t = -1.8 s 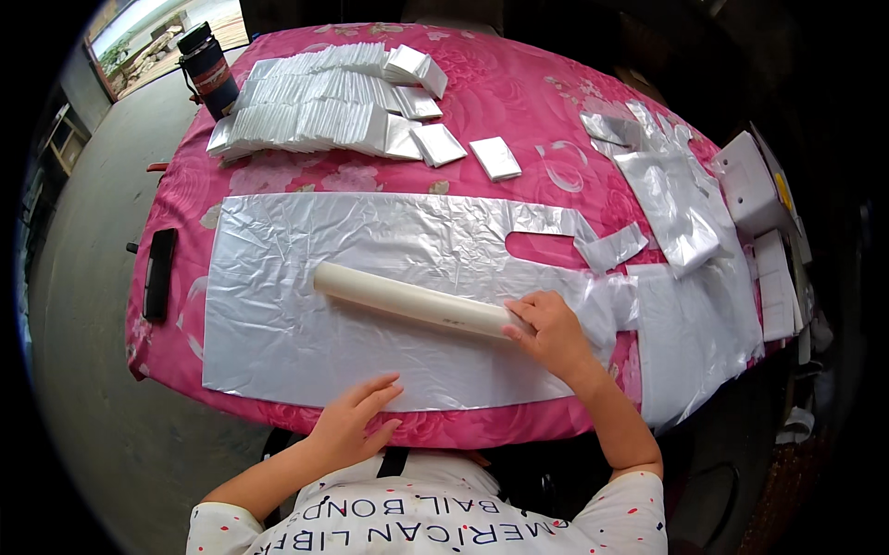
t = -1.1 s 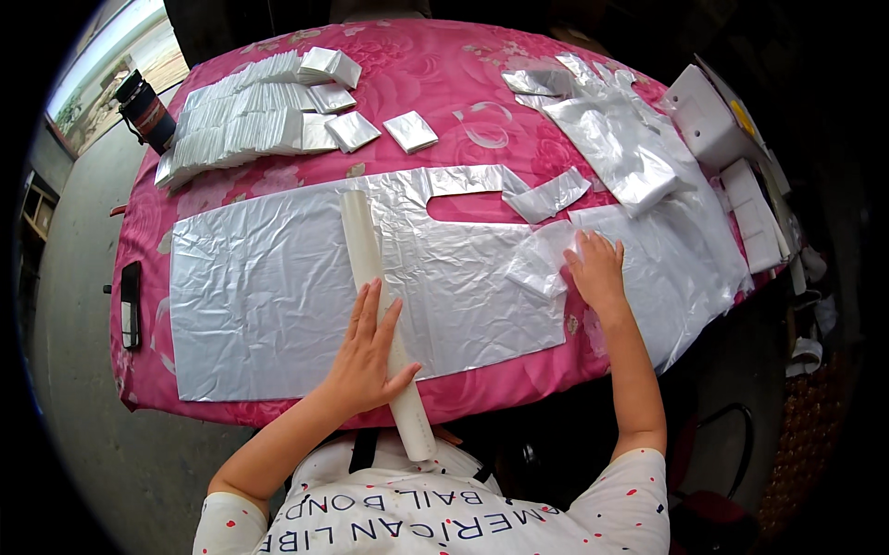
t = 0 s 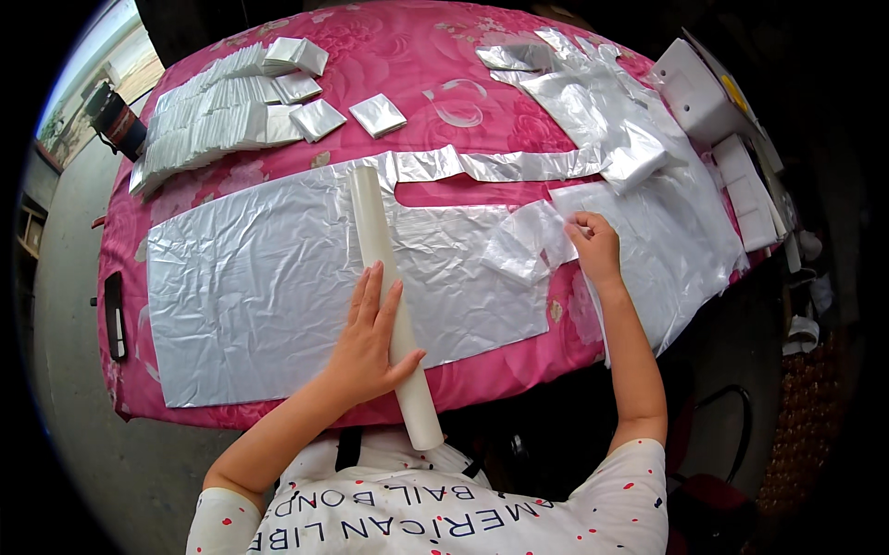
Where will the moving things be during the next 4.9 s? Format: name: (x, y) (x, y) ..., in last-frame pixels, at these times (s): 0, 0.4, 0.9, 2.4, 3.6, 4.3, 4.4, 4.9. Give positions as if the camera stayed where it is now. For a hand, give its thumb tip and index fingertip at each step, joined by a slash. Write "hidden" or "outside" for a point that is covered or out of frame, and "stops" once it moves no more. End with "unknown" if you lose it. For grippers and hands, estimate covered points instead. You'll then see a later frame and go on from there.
white plastic pipe: (392, 308) (398, 307) (386, 309) (401, 309) (408, 295) (401, 313) (367, 316) (219, 338)
thin translucent plastic sheet: (403, 271) (365, 274) (318, 304) (296, 287) (287, 278) (285, 285) (278, 290) (199, 325)
left hand: (420, 353)/(399, 282) (432, 349)/(413, 285) (259, 326)/(265, 320) (381, 310)/(370, 266) (392, 308)/(380, 266) (329, 315)/(307, 254) (264, 323)/(238, 270) (173, 435)/(168, 404)
right hand: (567, 226)/(572, 221) (528, 234)/(539, 232) (391, 409)/(400, 373) (381, 216)/(391, 243) (168, 331)/(164, 310) (398, 342)/(377, 286) (338, 363)/(316, 310) (219, 359)/(200, 330)

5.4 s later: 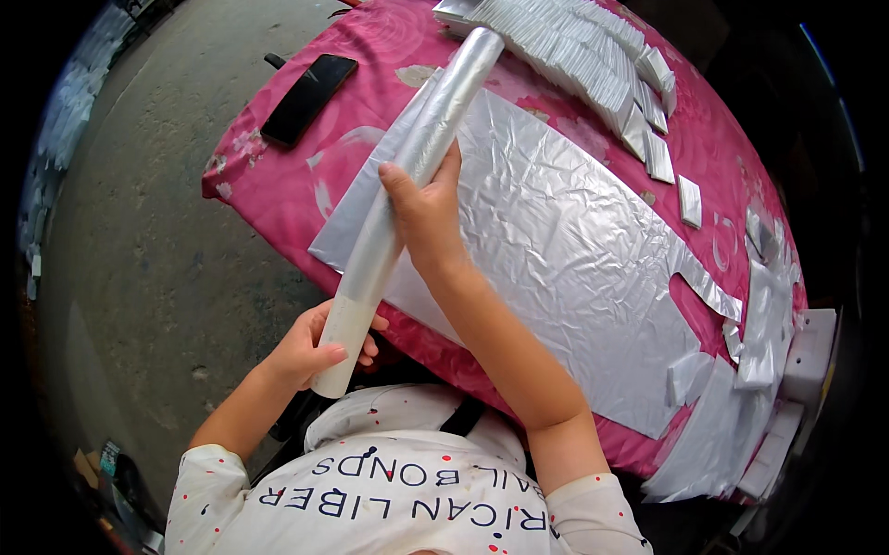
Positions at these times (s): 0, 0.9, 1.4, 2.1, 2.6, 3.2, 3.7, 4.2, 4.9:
white plastic pipe: (396, 201) (472, 326) (464, 333) (503, 336) (550, 323) (644, 306) (560, 344) (633, 249) (634, 260)
thin translucent plastic sheet: (414, 166) (540, 304) (541, 309) (577, 297) (589, 287) (568, 305) (561, 304) (554, 324) (557, 343)
left hand: (346, 352)/(371, 301) (418, 388)/(425, 402) (413, 400)/(419, 399) (461, 345)/(482, 305) (503, 418)/(546, 369) (495, 430)/(547, 389) (494, 407)/(534, 394) (484, 398)/(516, 387) (530, 386)/(561, 326)
right hand: (374, 177)/(419, 138) (636, 252)/(626, 242) (615, 265)/(608, 268) (655, 244)/(649, 246) (644, 232)/(640, 227) (642, 339)/(664, 312) (575, 372)/(584, 341) (621, 298)/(622, 266) (563, 362)/(567, 343)

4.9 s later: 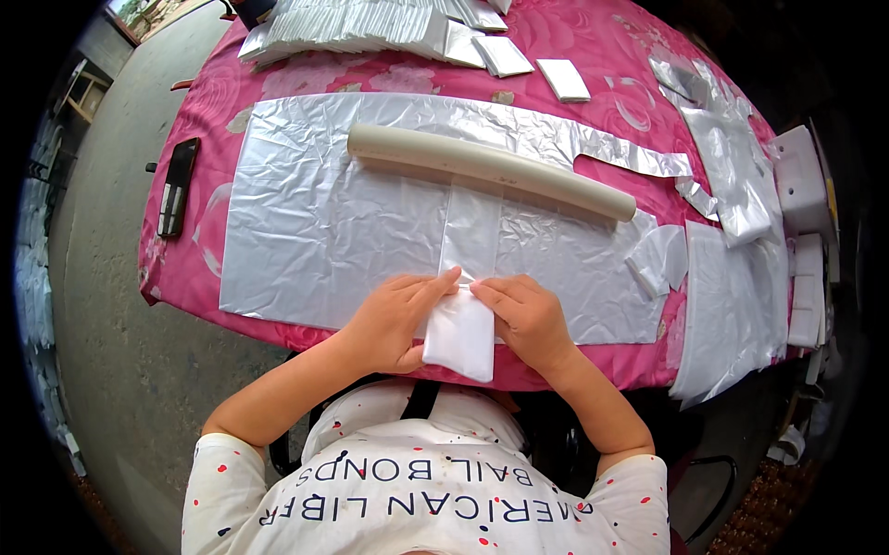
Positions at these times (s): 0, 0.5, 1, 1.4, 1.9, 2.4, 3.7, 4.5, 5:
thin translucent plastic sheet: (464, 291) (475, 235) (476, 239) (469, 286) (474, 265) (475, 248) (422, 350) (552, 58) (567, 77)
left hand: (449, 348)/(457, 274) (470, 326)/(468, 256) (453, 285)/(468, 243) (436, 331)/(466, 304) (437, 294)/(445, 243) (460, 257)/(446, 187) (407, 379)/(425, 317) (403, 331)/(397, 277) (414, 333)/(415, 282)
right hand: (487, 307)/(478, 287) (485, 260)/(489, 270) (501, 268)/(485, 234) (492, 303)/(479, 293) (494, 284)/(494, 282) (488, 254)/(498, 278) (450, 340)/(437, 328) (575, 67)/(575, 67) (570, 149)/(568, 122)

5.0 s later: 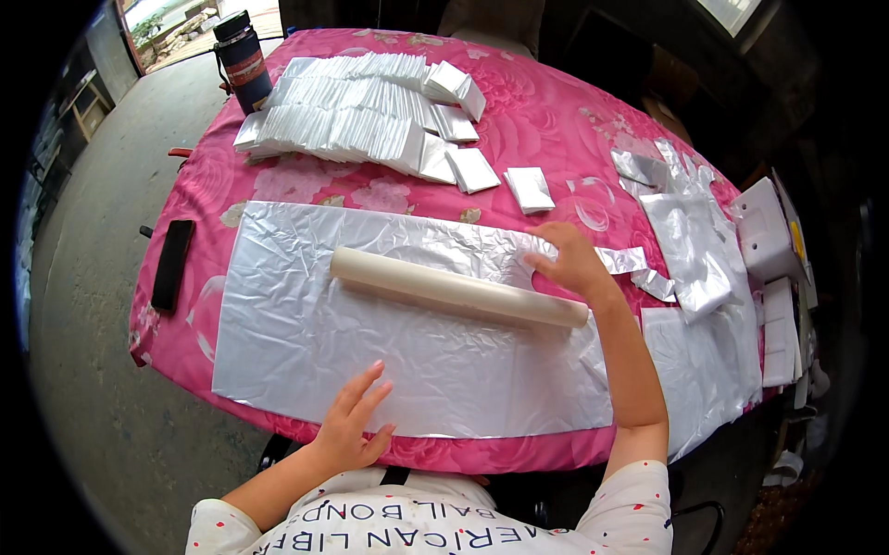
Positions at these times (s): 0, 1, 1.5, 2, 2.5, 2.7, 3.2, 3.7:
white plastic pipe: (461, 289) (494, 371) (496, 372) (501, 371) (504, 376) (512, 382) (526, 387) (528, 384)
thin translucent plastic sheet: (420, 326) (455, 322) (428, 319) (456, 316) (460, 328) (460, 325) (491, 346) (463, 337)
left hand: (390, 426)/(391, 386) (497, 436)/(511, 378) (506, 431)/(518, 383) (509, 434)/(523, 387) (520, 443)/(523, 401) (523, 450)/(529, 411) (542, 452)/(556, 405) (482, 377)/(479, 369)
right hand: (532, 258)/(532, 232) (645, 352)/(653, 334) (614, 343)/(620, 322) (705, 350)/(712, 337) (646, 350)/(657, 330) (667, 355)/(674, 343) (605, 379)/(611, 375) (561, 385)/(593, 349)

